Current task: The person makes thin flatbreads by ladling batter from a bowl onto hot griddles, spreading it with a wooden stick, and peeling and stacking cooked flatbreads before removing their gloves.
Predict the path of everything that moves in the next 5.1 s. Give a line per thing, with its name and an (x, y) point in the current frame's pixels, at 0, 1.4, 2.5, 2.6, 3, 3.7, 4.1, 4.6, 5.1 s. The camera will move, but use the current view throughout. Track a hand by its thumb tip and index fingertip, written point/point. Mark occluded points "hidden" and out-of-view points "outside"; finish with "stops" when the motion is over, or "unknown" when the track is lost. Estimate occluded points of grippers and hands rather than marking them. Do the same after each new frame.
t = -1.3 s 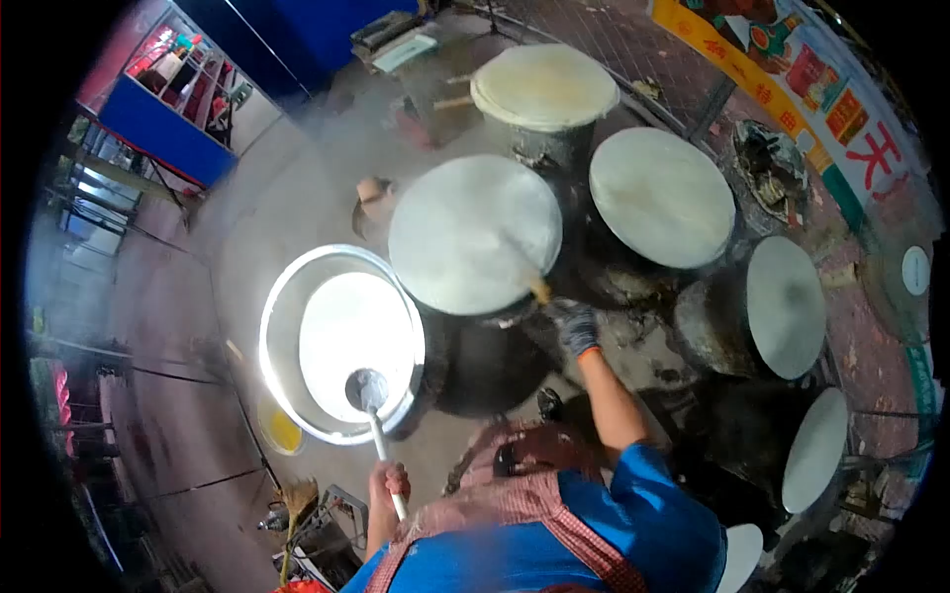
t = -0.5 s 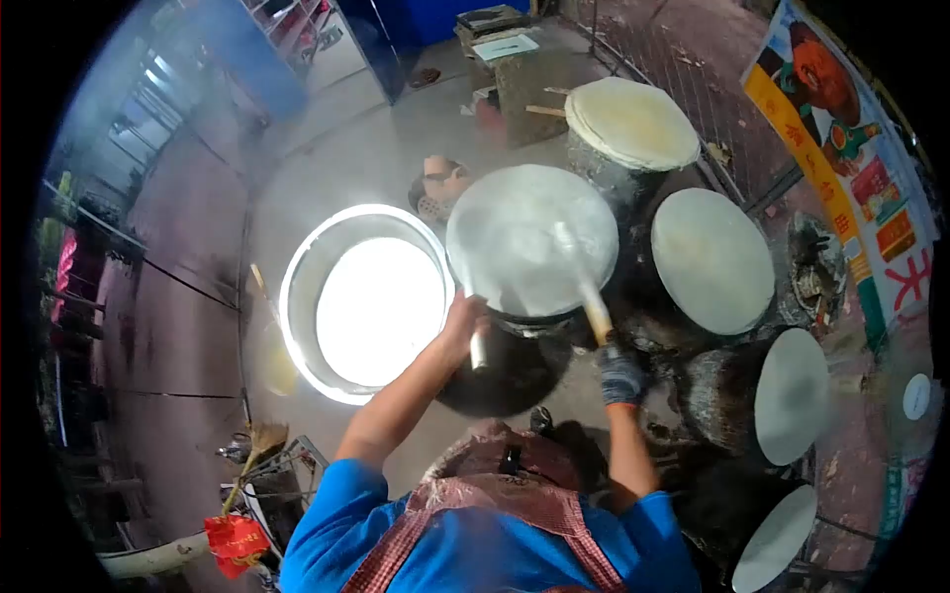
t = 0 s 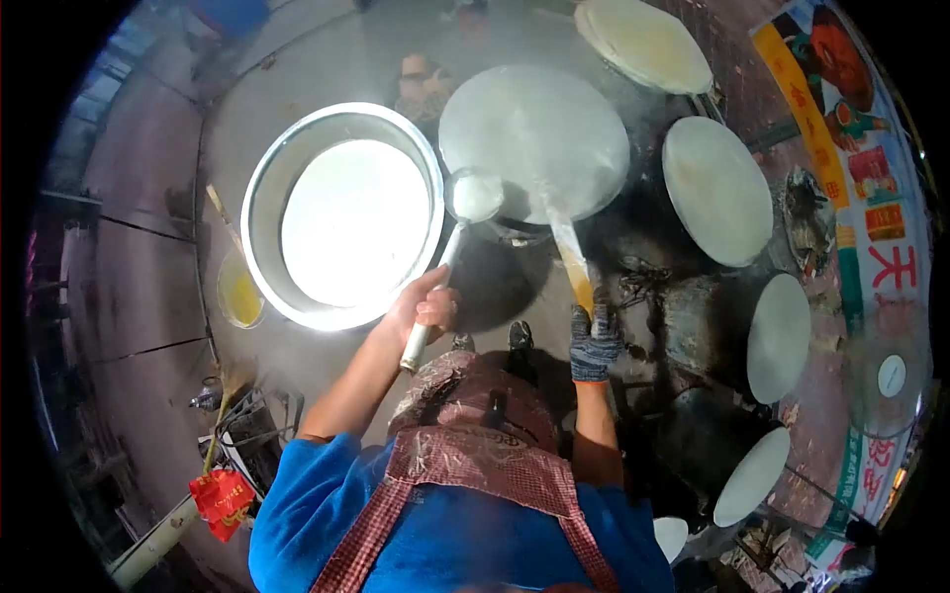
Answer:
metal ladle with white handle: (451, 249) (603, 312) (603, 258) (598, 252) (614, 257) (450, 256) (355, 296) (173, 280) (144, 263)
long flat wooden spreading stick: (561, 230) (671, 228) outside outside (747, 37) (573, 37) (378, 245) (302, 191) (314, 195)
thin round flatbread: (717, 190) (730, 194) (775, 61) (748, 35) (643, 25) (647, 41) stops
left hand: (438, 267)/(429, 294) (584, 337)/(607, 335) (596, 288)/(605, 315) (594, 286)/(605, 314) (610, 289)/(633, 305) (461, 292)/(484, 308) (364, 297)/(365, 304) (179, 277)/(184, 295) (153, 298)/(150, 281)
right hand: (579, 309)/(602, 288) (723, 275)/(730, 254) (810, 23)/(806, 14) (797, 7)/(794, 6) (718, 58)/(715, 58) (636, 87)/(639, 80) (425, 224)/(437, 209) (398, 239)/(421, 222) (386, 238)/(396, 225)

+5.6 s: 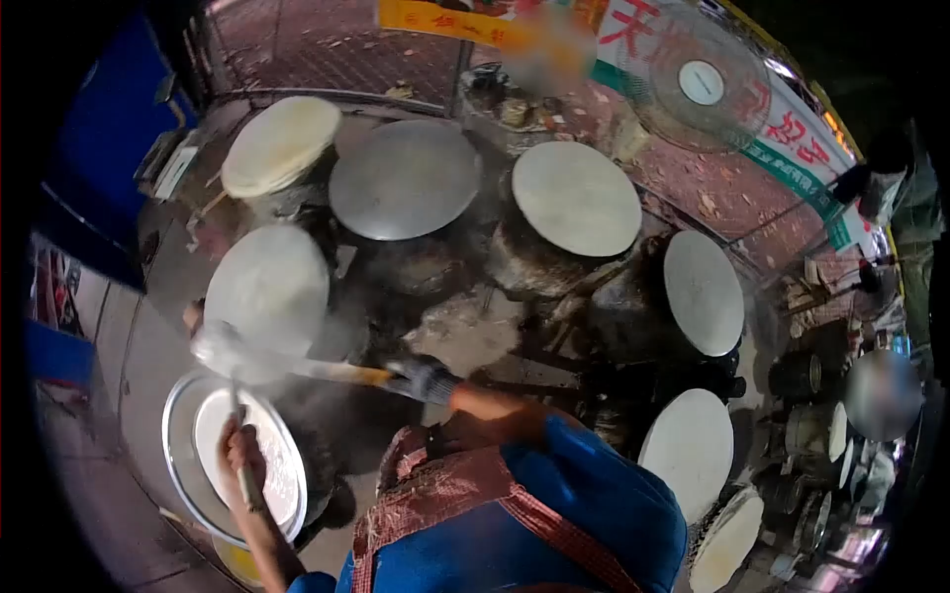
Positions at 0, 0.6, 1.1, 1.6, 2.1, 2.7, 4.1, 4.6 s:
metal ladle with white handle: (233, 397) (401, 146) (376, 123) (331, 240) (331, 248) (335, 275) (345, 332) (348, 351)
long flat wooden spreading stick: (315, 369) (489, 159) (442, 156) (444, 172) (405, 159) (406, 164) (386, 140) (390, 174)
left hand: (229, 422)/(235, 432) (405, 164)/(403, 168) (372, 159)/(368, 130) (329, 290)/(319, 257) (332, 301)/(321, 271) (358, 318)/(333, 305) (378, 366)/(353, 353) (380, 387)/(356, 378)
right hand: (388, 389)/(388, 370) (540, 224)/(544, 207) (470, 199)/(475, 195) (451, 204)/(455, 203) (444, 196)/(444, 190) (460, 183)/(457, 185) (442, 148)/(437, 150) (444, 147)/(438, 150)

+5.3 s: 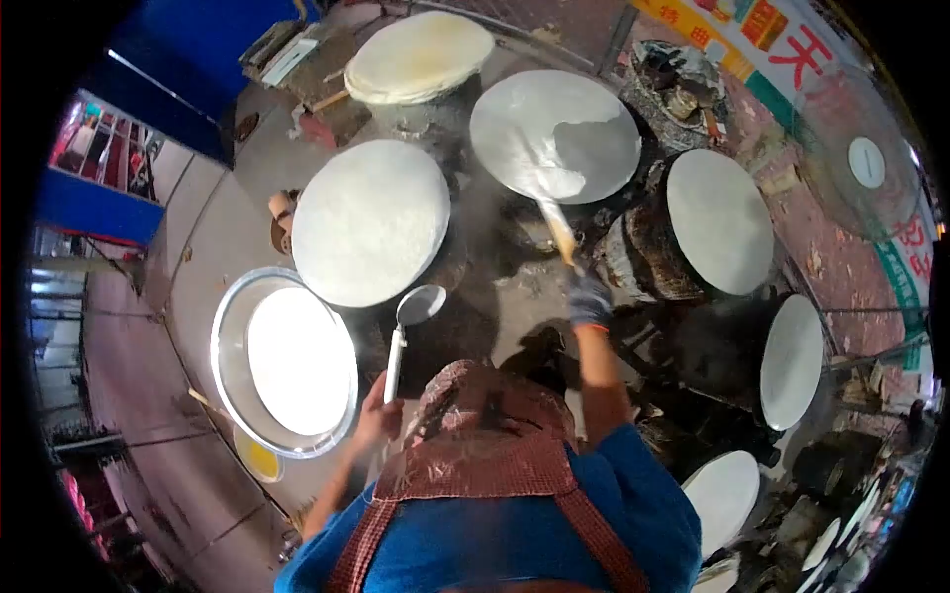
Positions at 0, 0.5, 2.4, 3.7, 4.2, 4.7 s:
metal ladle with white handle: (398, 344) (404, 342) (444, 284) (536, 238) (623, 431) (635, 430)
long flat wooden spreading stick: (546, 205) (603, 189) (639, 136) (602, 202) (686, 536) (684, 483)
thin round flatbread: (720, 501) (720, 501) (720, 501) (720, 501) (720, 501) (710, 520)
left hand: (398, 406)/(388, 372) (399, 407)/(400, 376) (439, 333)/(438, 323) (508, 263)/(503, 291) (603, 424)/(603, 441) (622, 422)/(608, 432)
right hand: (574, 276)/(578, 265) (603, 245)/(604, 248) (630, 196)/(630, 193) (619, 325)/(626, 317) (610, 555)/(611, 561) (676, 545)/(679, 544)

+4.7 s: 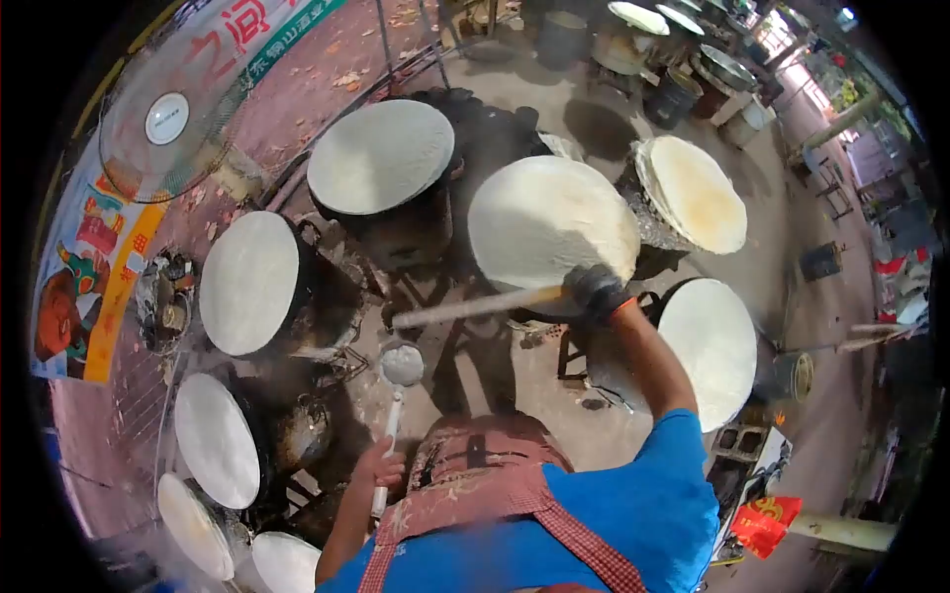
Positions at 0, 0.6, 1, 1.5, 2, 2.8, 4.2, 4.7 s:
metal ladle with white handle: (393, 415) (457, 381) (474, 357) (457, 429) outside outside (500, 358) (549, 204)
long flat wooden spreading stick: (482, 307) (775, 139) (770, 224) (677, 156) outside outside (616, 341) (637, 260)
thin round flatbread: (552, 233) (677, 131) (689, 195) stops
left hand: (384, 433)/(391, 452) (448, 404)/(463, 394) (466, 387)/(481, 374) (464, 452)/(481, 466) outside outside (491, 381)/(507, 369) (535, 229)/(543, 198)
right hand: (576, 290)/(575, 283) (750, 163)/(745, 168) (738, 235)/(731, 235) (634, 214)/(633, 213) (382, 572)/(369, 561) outside (670, 398)/(672, 386) (646, 329)/(647, 323)

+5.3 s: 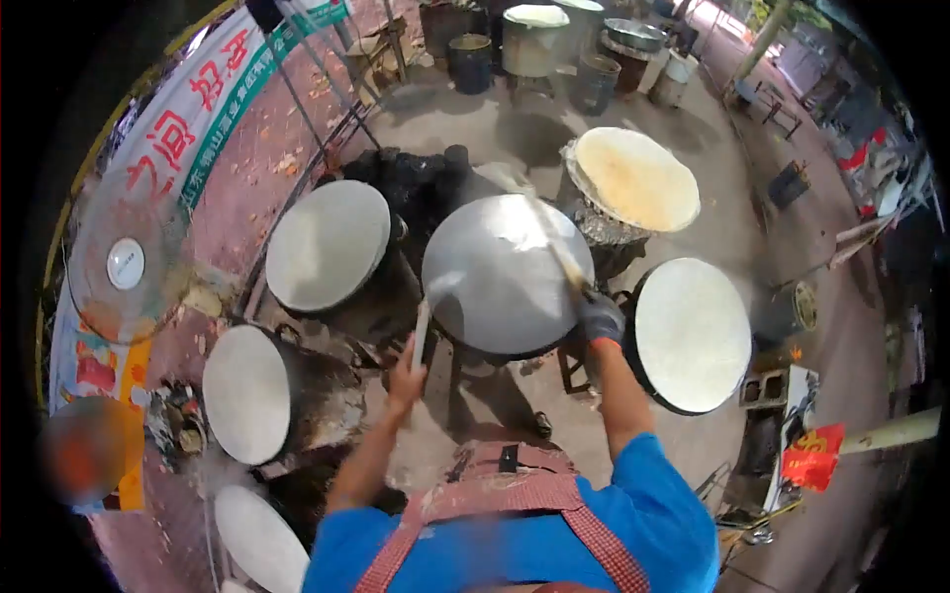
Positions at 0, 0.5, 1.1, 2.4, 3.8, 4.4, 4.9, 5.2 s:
metal ladle with white handle: (423, 319) (412, 341) (415, 383) (429, 428) (377, 499) (391, 501) (414, 478) (435, 467)
long flat wooden spreading stick: (551, 237) (505, 263) (529, 237) (513, 297) (488, 352) (531, 328) (521, 350) (554, 313)
left hand: (422, 364)/(413, 332) (414, 387)/(403, 358) (429, 432)/(430, 443) (444, 458)/(449, 461) (386, 532)/(388, 520) (396, 543)/(406, 522) (417, 518)/(424, 499) (439, 500)/(437, 511)
right hand: (566, 300)/(576, 299) (544, 321)/(548, 316) (574, 298)/(566, 288) (586, 289)/(579, 287) (535, 422)/(540, 416) (549, 398)/(555, 391) (565, 391)/(570, 386) (589, 363)/(593, 355)

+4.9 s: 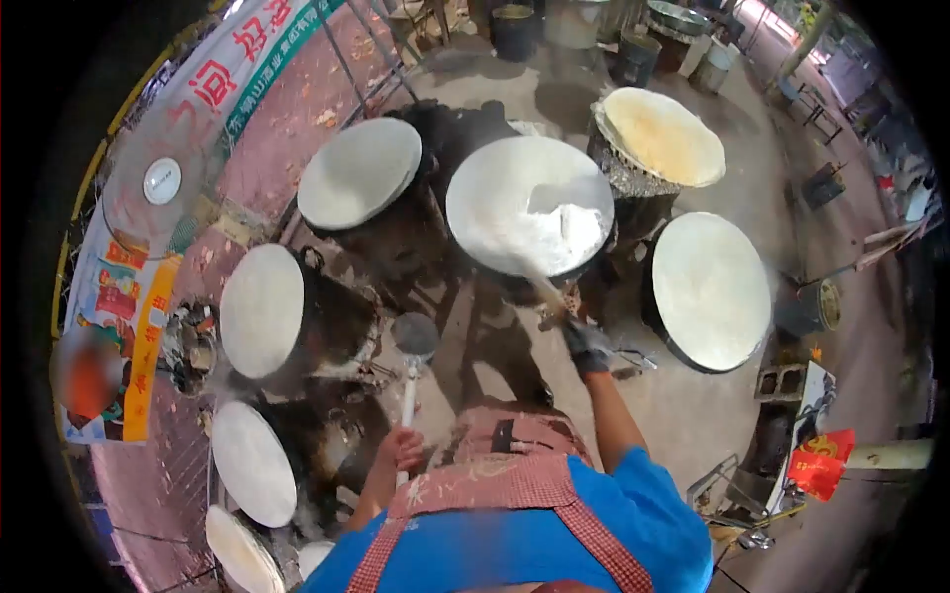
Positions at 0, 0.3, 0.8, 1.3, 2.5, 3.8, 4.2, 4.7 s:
metal ladle with white handle: (410, 385) (433, 376) (430, 372) (400, 357) (461, 299) (321, 329) (336, 348) (315, 334)
long flat wooden spreading stick: (534, 274) (571, 245) (574, 216) (581, 211) (525, 237) (393, 183) (278, 326) (310, 252)
left hand: (405, 429)/(416, 410) (431, 413)/(427, 423) (433, 419)/(430, 425) (400, 390)/(393, 405) (452, 316)/(468, 313) (323, 344)/(313, 358) (341, 364)/(329, 377) (318, 351)/(306, 364)
right hand: (576, 321)/(581, 318) (603, 298)/(607, 292) (597, 265)/(601, 266) (606, 277)/(603, 278) (565, 333)/(578, 317) (431, 234)/(435, 229) (363, 284)/(351, 279) (360, 211)/(346, 201)

